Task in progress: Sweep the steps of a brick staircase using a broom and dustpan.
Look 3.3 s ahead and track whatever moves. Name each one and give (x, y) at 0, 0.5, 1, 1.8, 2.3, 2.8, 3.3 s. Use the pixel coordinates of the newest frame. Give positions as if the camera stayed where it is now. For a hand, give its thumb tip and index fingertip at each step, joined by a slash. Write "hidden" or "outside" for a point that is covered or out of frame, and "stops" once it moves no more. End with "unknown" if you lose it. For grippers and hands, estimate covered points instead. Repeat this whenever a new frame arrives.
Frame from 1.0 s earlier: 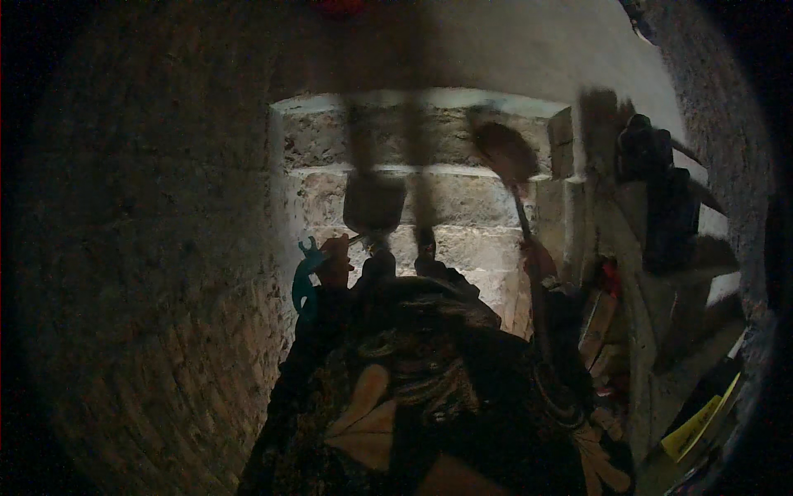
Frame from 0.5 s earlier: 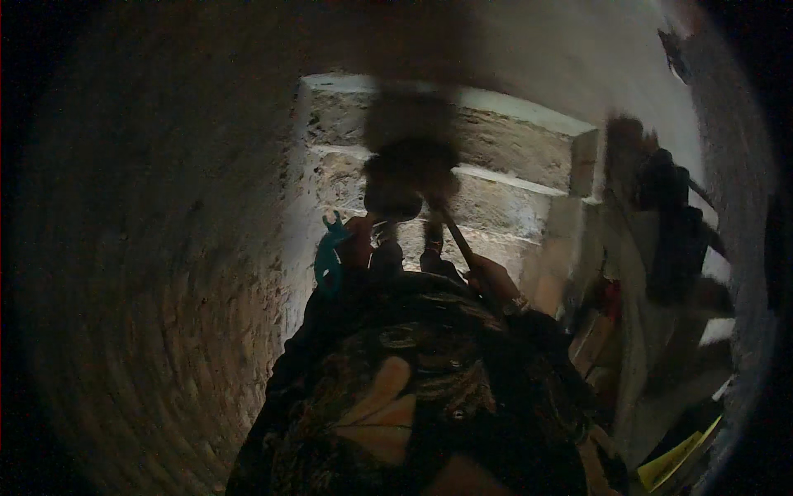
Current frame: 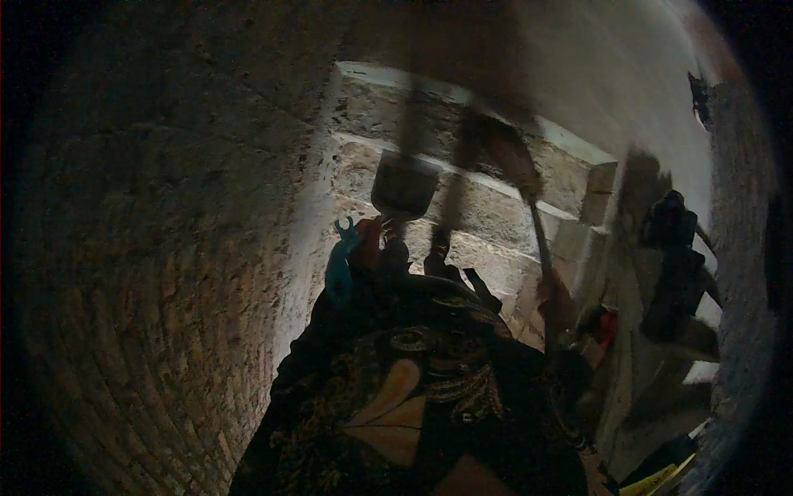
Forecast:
long-handled broom: (533, 206) (478, 181) (412, 205) (392, 166) (437, 169) (423, 191) (455, 187)
dustpan with teal handle: (400, 193) (383, 189) (356, 199) (337, 183) (335, 177) (343, 181) (357, 177)
left hand: (376, 225)/(375, 231) (363, 220)/(360, 225) (343, 218)/(344, 227) (321, 214)/(323, 222) (315, 217)/(317, 224) (320, 216)/(321, 224) (323, 209)/(323, 215)
right hand: (553, 272)/(543, 277) (502, 220)/(494, 225) (454, 258)/(452, 258) (422, 202)/(423, 199) (477, 249)/(476, 233) (454, 252)/(449, 243) (470, 262)/(469, 249)

